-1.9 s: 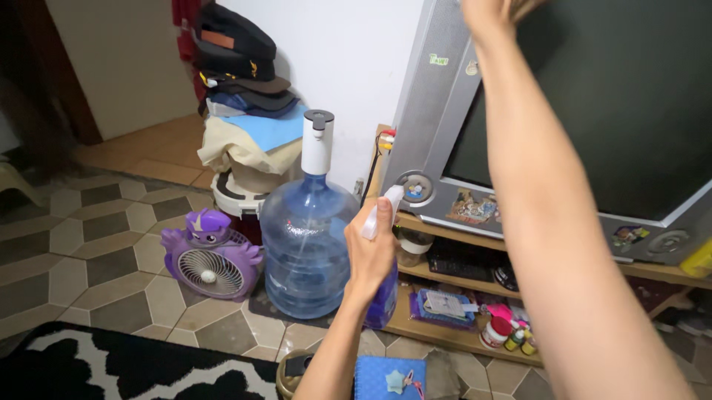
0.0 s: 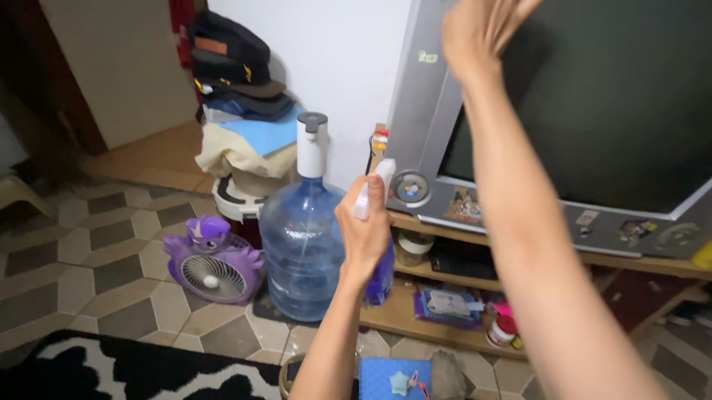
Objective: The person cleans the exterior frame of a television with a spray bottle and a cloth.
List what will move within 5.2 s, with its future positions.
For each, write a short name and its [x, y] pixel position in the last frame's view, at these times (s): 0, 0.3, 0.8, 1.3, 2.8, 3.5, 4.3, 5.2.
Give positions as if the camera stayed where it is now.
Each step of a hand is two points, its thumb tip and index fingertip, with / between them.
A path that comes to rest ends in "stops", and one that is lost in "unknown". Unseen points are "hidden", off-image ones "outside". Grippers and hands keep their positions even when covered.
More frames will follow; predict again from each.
purple spray bottle with white trigger: [378, 239] [383, 253] [373, 262] [379, 265] [382, 249] [383, 245] stops
green scouring cloth: hidden [413, 135] [440, 99] [407, 181] [411, 181] [429, 159] [411, 174] [414, 164]
left hand: [376, 175]/[387, 193] [376, 191]/[390, 206] [367, 211]/[378, 221] [377, 213]/[385, 222] [385, 206]/[391, 217] [394, 204]/[397, 221] stops

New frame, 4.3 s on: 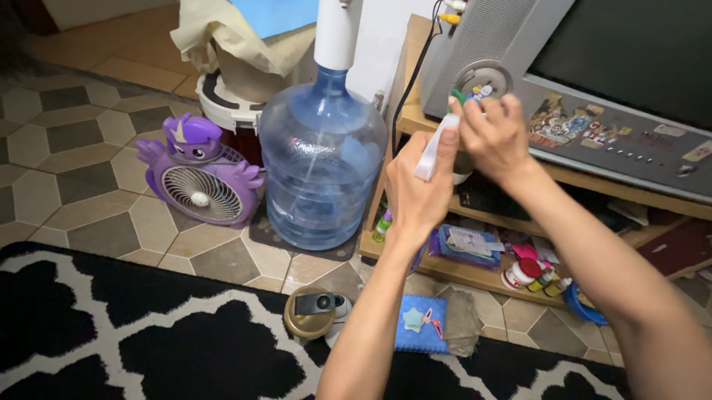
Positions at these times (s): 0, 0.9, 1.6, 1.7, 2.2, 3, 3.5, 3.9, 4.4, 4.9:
purple spray bottle with white trigger: [426, 183] [427, 178] [423, 181] [421, 181] [421, 182] [433, 196] [476, 212] [475, 215] [440, 218] [433, 214]
green scouring cloth: [458, 99] [463, 86] [461, 83] [466, 80] [463, 85] [493, 145] [502, 141] [494, 153] [469, 167] [457, 171]
left hand: [451, 130]/[445, 153] [450, 128]/[443, 151] [445, 130]/[437, 151] [443, 130]/[435, 150] [443, 130]/[437, 149] [456, 129]/[443, 154] [491, 134]/[473, 150] [479, 144]/[469, 149] [432, 150]/[452, 159] [403, 156]/[439, 168]
right hand: [461, 117]/[455, 94] [474, 104]/[468, 85] [468, 99]/[464, 82] [473, 98]/[468, 85] [472, 100]/[468, 82] [497, 135]/[494, 130] [506, 121]/[499, 125] [497, 136]/[487, 133] [468, 154]/[457, 148] [457, 160]/[444, 158]

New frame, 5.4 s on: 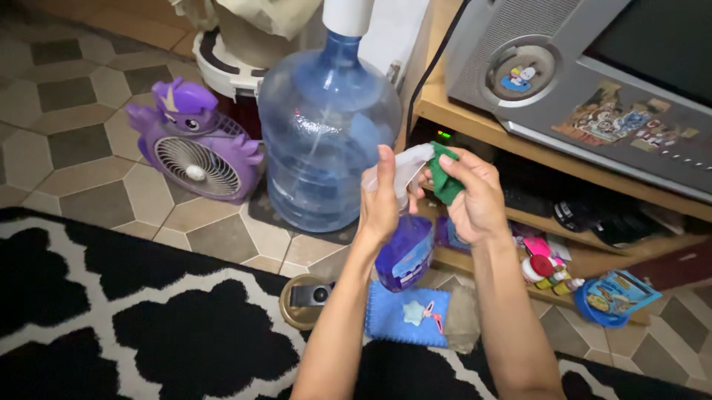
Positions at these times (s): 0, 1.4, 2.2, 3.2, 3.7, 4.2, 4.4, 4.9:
green scouring cloth: [445, 173] [518, 74] [502, 69] [495, 74] [484, 91] [458, 108] [467, 103] [471, 106]
left hand: [380, 147]/[426, 163] [381, 152]/[415, 164] [389, 151]/[421, 160] [393, 155]/[425, 163] [396, 157]/[426, 165] [393, 158]/[427, 163] stops
right hand: [446, 159]/[433, 156] [511, 88]/[502, 69] [500, 75]/[489, 63] [492, 81]/[481, 68] [483, 105]/[475, 94] [453, 96]/[461, 86] [462, 88]/[469, 83] [468, 85]/[474, 86]

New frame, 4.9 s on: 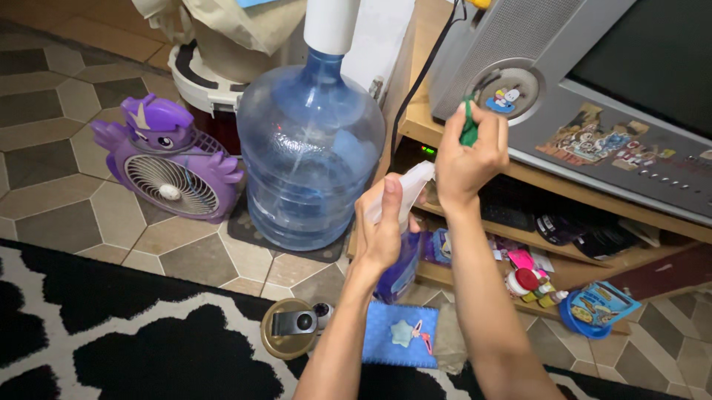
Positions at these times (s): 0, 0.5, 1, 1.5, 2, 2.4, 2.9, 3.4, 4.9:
green scouring cloth: [468, 124] [486, 99] [497, 90] [496, 78] [486, 79] [481, 88] [475, 98] [481, 91] [469, 111]
right hand: [465, 104]/[471, 105] [478, 88]/[484, 88] [498, 101]/[492, 84] [495, 83]/[493, 71] [486, 85]/[484, 75] [487, 96]/[484, 87] [475, 113]/[473, 101] [481, 101]/[477, 88] [473, 123]/[465, 96]

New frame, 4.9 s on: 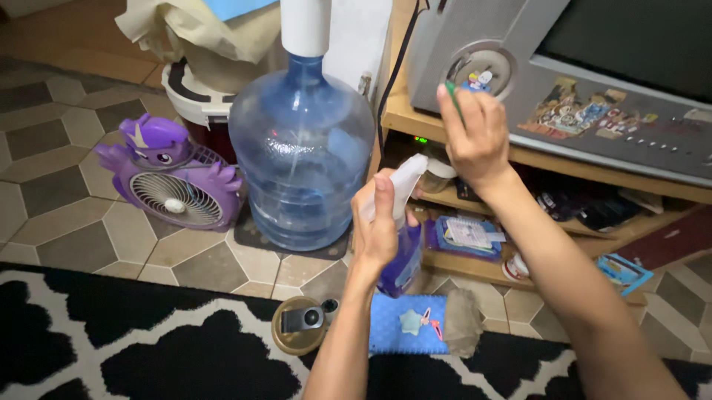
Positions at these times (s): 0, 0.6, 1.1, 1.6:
green scouring cloth: [453, 98] [447, 88] [500, 58] [486, 119]
right hand: [458, 110]/[447, 83] [450, 107]/[443, 84] [504, 80]/[491, 51] [487, 127]/[480, 102]

